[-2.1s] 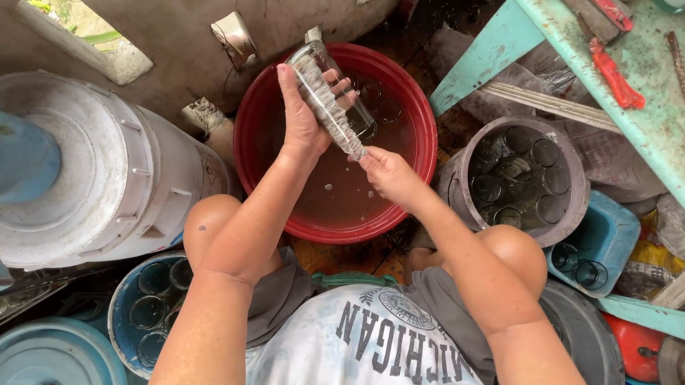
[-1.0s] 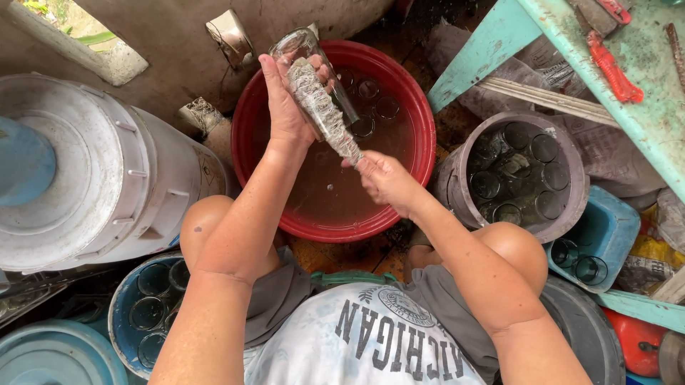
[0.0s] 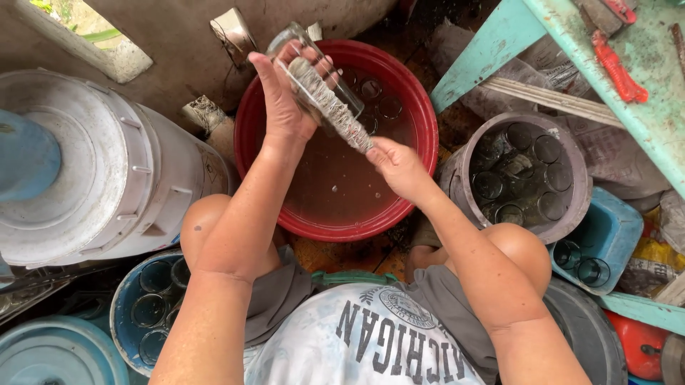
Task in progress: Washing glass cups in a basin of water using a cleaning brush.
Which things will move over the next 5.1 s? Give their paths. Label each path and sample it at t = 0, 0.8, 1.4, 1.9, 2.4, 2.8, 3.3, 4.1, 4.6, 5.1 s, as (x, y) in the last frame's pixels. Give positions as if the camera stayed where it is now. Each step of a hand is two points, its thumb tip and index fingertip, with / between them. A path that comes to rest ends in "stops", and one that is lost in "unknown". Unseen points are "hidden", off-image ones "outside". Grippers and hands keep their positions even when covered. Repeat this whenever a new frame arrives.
tall clear drinking glass: (315, 77) (324, 84) (294, 75) (306, 89) (302, 88) (314, 95) (327, 107) (311, 151) (320, 175) (311, 135)
cloth-wrapped cleaning brush: (342, 120) (339, 125) (393, 140) (392, 190) (436, 152) (504, 157) (489, 160) (493, 164) stops
left hand: (254, 62)/(298, 47) (285, 56)/(318, 56) (253, 48)/(258, 22) (268, 48)/(267, 34) (265, 54)/(271, 40) (288, 64)/(287, 51) (308, 75)/(302, 65) (308, 130)/(284, 136) (297, 158)/(293, 178) (313, 124)/(283, 125)
right hand: (370, 150)/(363, 145) (364, 158)/(350, 162) (416, 161)/(412, 168) (404, 197)/(404, 201) (455, 163)/(448, 167) (515, 184)/(519, 168) (504, 184)/(524, 162) (410, 193)/(409, 176) (410, 193)/(411, 177) (397, 201)/(396, 187)

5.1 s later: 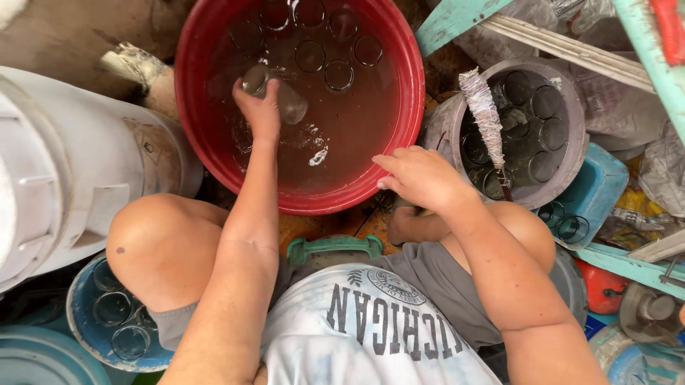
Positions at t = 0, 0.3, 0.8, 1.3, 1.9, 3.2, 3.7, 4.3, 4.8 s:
tall clear drinking glass: (274, 94) (288, 40) (278, 17) (281, 36) (315, 44) (328, 54) (333, 58) (322, 54) (308, 56)
left hand: (275, 81)/(238, 82) (296, 26)/outside outside (249, 14)/outside (268, 12)/outside (296, 38)/(267, 1) (308, 47)/(274, 8) (272, 29)/(256, 7) (253, 24)/(260, 16)
right hand: (380, 182)/(379, 163) (380, 181)/(378, 162) (386, 174)/(381, 149) (369, 154)/(367, 129) (375, 106)/(351, 93) (367, 116)/(358, 108) (375, 115)/(363, 109) (401, 97)/(361, 102) (422, 99)/(407, 121)

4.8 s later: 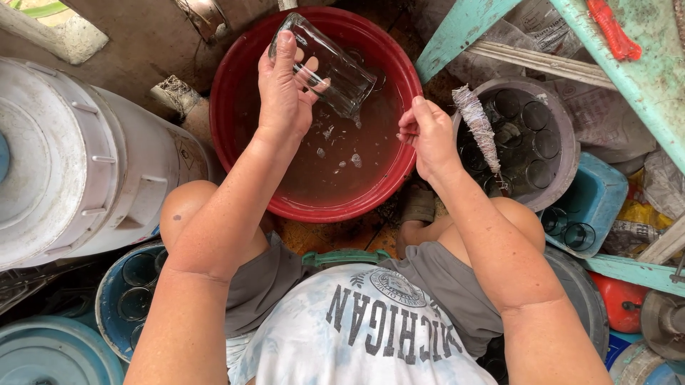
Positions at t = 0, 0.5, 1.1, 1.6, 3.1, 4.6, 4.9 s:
tall clear drinking glass: (323, 65) (358, 87) (369, 94) (384, 104) (358, 116) hidden hidden
left hand: (282, 37)/(286, 39) (319, 53)/(326, 28) (382, 128)/(357, 46) (390, 136)/(379, 62) (377, 125)/(362, 50) (320, 95)/(283, 34) (318, 100)/(284, 31)
right hand: (417, 100)/(405, 118) (405, 102)/(379, 108) (417, 95)/(410, 123) (401, 115)/(401, 82) (374, 128)/(386, 89) (359, 151)/(360, 157) (355, 154)/(350, 165)

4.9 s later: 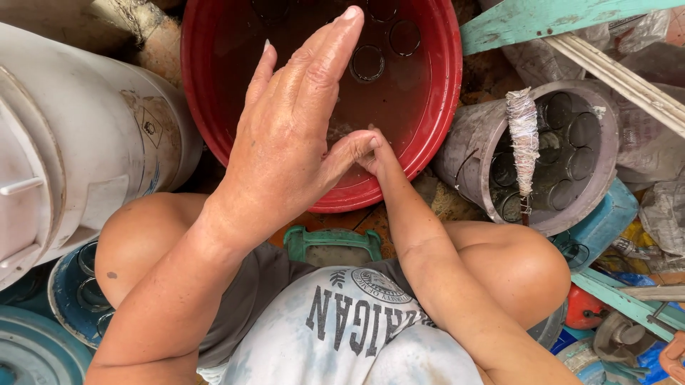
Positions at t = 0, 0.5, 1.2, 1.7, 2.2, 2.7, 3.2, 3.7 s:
tall clear drinking glass: hidden (365, 129) (479, 80) (489, 128) (433, 167) (435, 126) (443, 153) (490, 86)
left hand: (381, 133)/(356, 25) (351, 125)/(343, 51) (306, 94)/(295, 98) (381, 160)/(374, 53) (392, 201)/(386, 120) (409, 144)/(365, 81) (408, 186)/(368, 54) (270, 85)/(256, 13)
right hand: (369, 124)/(360, 135) (366, 131)/(379, 108) (490, 96)/(522, 13) (532, 173)/(544, 89) (439, 226)/(406, 150) (425, 199)/(456, 83) (452, 162)/(492, 112) (491, 116)/(563, 75)

